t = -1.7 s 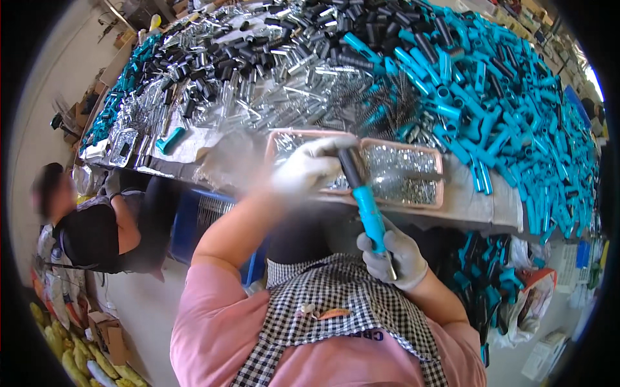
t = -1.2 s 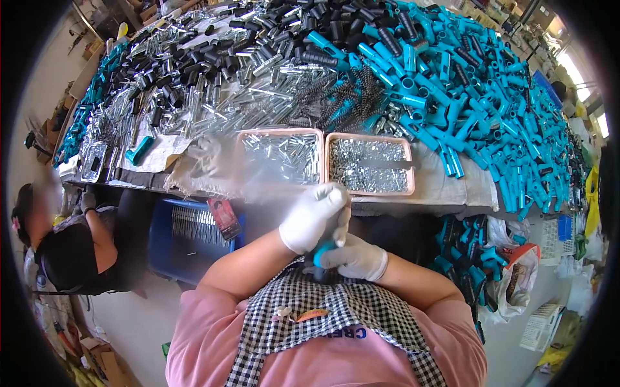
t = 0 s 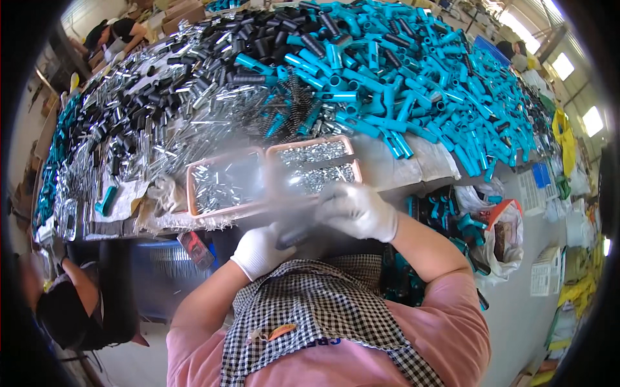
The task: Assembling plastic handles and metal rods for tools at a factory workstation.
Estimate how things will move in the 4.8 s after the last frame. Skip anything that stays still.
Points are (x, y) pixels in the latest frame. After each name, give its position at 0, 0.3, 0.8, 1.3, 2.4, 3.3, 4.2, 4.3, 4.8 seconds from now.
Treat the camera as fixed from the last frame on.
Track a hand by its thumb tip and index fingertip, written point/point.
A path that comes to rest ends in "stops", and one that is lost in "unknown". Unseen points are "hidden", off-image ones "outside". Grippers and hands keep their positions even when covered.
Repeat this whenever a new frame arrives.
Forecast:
black ribbed grip sleeve: (295, 235) (311, 233) (316, 221) (306, 221) hidden (294, 271) (281, 269) (284, 269) (251, 218)
teal pistol-shaped handle: hidden hidden hidden (416, 85) (330, 249) (340, 247) (315, 213) (324, 219) (270, 259)
left hand: (292, 249)/(279, 231) (307, 246)/(294, 229) (318, 237)/(304, 215) (311, 237)/(300, 212) (279, 266)/(274, 253) (287, 278)/(283, 269) (277, 297)/(279, 287) (275, 291)/(278, 279) (251, 181)/(245, 162)
right hand: (327, 222)/(321, 217) (345, 211)/(342, 209) (373, 167)/(371, 124) (419, 96)/(421, 73) (316, 250)/(312, 246) (326, 186)/(309, 165) (323, 276)/(298, 259) (322, 268)/(298, 255) (301, 274)/(264, 241)

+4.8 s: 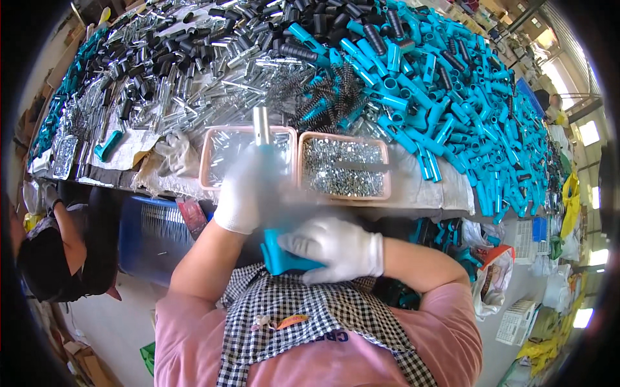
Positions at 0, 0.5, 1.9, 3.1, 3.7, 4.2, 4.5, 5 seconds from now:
teal tube with metal barrel: (264, 160) (289, 193) (306, 257) (296, 269) (293, 262) (303, 270) (305, 262) (298, 232)
black ribbed grip sleeve: (269, 208) hidden (237, 255) hidden hidden hidden (236, 253) (320, 238)
teal pistol-shaped handle: (281, 257) (257, 241) (203, 252) hidden hidden hidden (205, 248) (356, 249)
pointed metal nozzle: hidden hidden (337, 258) (329, 260) (331, 258) (329, 266) (331, 264) (253, 221)
left hand: (279, 168)/(274, 144) (301, 204)/(301, 198) (300, 267)/(289, 255) (295, 278)/(291, 272) (293, 274)/(289, 261) (298, 281)/(294, 273) (295, 271)/(288, 258) (285, 217)/(296, 218)
right hand: (307, 277)/(278, 236) (366, 100)/(365, 101) (332, 250)/(340, 267) (326, 265)/(323, 254) (325, 269)/(333, 260) (324, 277)/(332, 263) (324, 246)/(330, 270) (348, 265)/(336, 237)

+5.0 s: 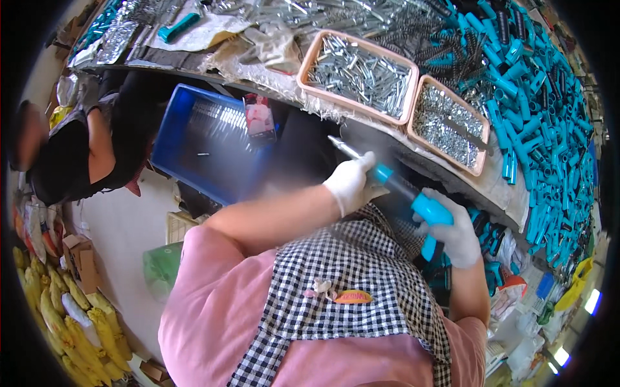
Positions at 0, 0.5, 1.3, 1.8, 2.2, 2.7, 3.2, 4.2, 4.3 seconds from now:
teal tube with metal barrel: (382, 173) hidden hidden hidden hidden (379, 181) (379, 198) (489, 271) (493, 277)
black ribbed grip sleeve: (402, 189) hidden hidden hidden hidden (397, 205) (398, 218) (490, 295) (494, 300)
teal pistol-shaped handle: (433, 215) (391, 200) hidden hidden hidden (419, 233) (420, 242) (490, 324) (493, 328)
pointed metal nozzle: (338, 143) hidden hidden hidden hidden hidden (345, 167) (488, 240) (493, 247)
left hand: (371, 152)/(380, 158) (390, 179)/(392, 187) (379, 170)/(380, 164) (371, 178)/(371, 174) (380, 184)/(376, 179) (361, 141)/(369, 149) (273, 152)/(262, 133) (257, 143)/(253, 126) (256, 143)/(251, 124)
right hand: (423, 228)/(420, 194) (389, 188)/(388, 188) (377, 154)/(378, 151) (366, 163)/(369, 157) (371, 168)/(373, 160) (418, 234)/(413, 214) (422, 247)/(412, 220) (482, 327)/(493, 304) (485, 331)/(497, 309)

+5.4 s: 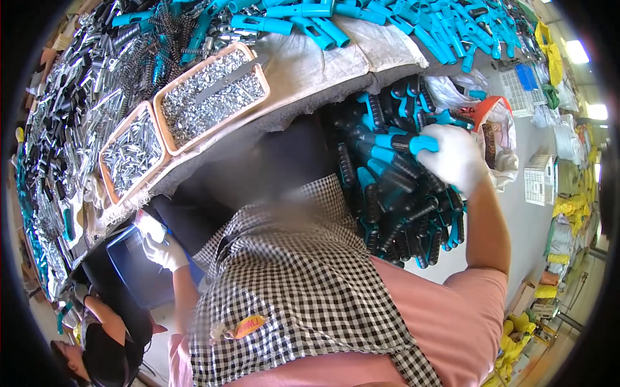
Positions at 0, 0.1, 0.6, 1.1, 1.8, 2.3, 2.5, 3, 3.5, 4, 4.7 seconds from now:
teal pistol-shaped handle: (426, 146) (424, 139) (379, 116) (368, 112) hidden hidden hidden hidden hidden hidden hidden
left hand: (162, 235)/(144, 234) (161, 237)/(144, 236) (165, 241)/(148, 240) (160, 238)/(143, 238) (161, 222)/(140, 225) (107, 203)/(94, 199) (95, 136)/(84, 134) (133, 80)/(128, 80) (99, 92)/(97, 80) (62, 91)/(51, 85) (202, 174)/(203, 152)
right hand: (424, 149)/(427, 140) (420, 142)/(425, 133) (370, 102)/(379, 101) (362, 82)/(366, 76) (377, 78)/(384, 73) (372, 100)/(373, 92) (367, 90)/(370, 84) (375, 86)/(379, 85) (378, 107)/(375, 108) (367, 85)/(371, 84) (278, 154)/(269, 118)

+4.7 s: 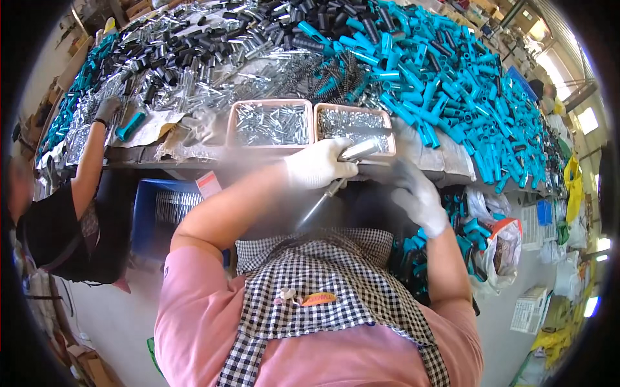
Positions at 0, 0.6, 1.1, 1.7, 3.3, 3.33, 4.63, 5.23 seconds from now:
shiny metal barrel: (359, 150) (350, 178) (343, 199) (367, 170) (321, 209) (320, 209) (319, 202) (322, 208)
left hand: (353, 170)/(352, 160) (323, 196)/(323, 193) (340, 136)/(335, 113) (254, 84)/(238, 78) (322, 227)/(308, 215) (322, 227)/(308, 216) (209, 202)/(190, 195) (226, 206)/(224, 207)
right hand: (394, 187)/(393, 166) (325, 207)/(326, 193) (329, 210)/(329, 198) (378, 183)/(378, 174) (322, 215)/(311, 187) (319, 217)/(310, 187) (329, 214)/(326, 201) (327, 218)/(326, 208)

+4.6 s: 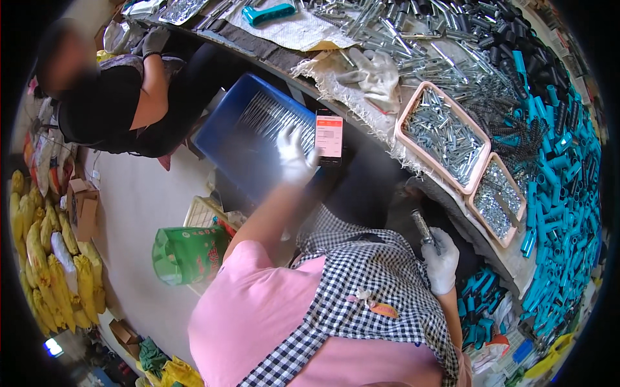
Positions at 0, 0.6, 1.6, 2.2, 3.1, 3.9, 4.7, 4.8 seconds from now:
shiny metal barrel: (423, 229) (422, 236) (416, 242) (428, 250) (441, 257) (446, 259) (460, 261) (468, 264)
thin metal pin with cylindrical head: hidden hidden hidden (407, 205) (427, 225) (440, 228) hidden hidden
left hand: (317, 146)/(302, 128) (323, 149)/(319, 148) (304, 149)/(302, 149) (402, 188)/(399, 177) (422, 204)/(427, 212) (438, 207)/(442, 214) (465, 235)/(457, 232) (484, 239)/(475, 234)
right hand: (424, 247)/(428, 232) (420, 249)/(424, 237) (410, 252)/(420, 237) (425, 261)/(436, 254) (436, 267)/(448, 264) (440, 270)/(453, 264) (452, 270)/(466, 266) (456, 272)/(469, 268)

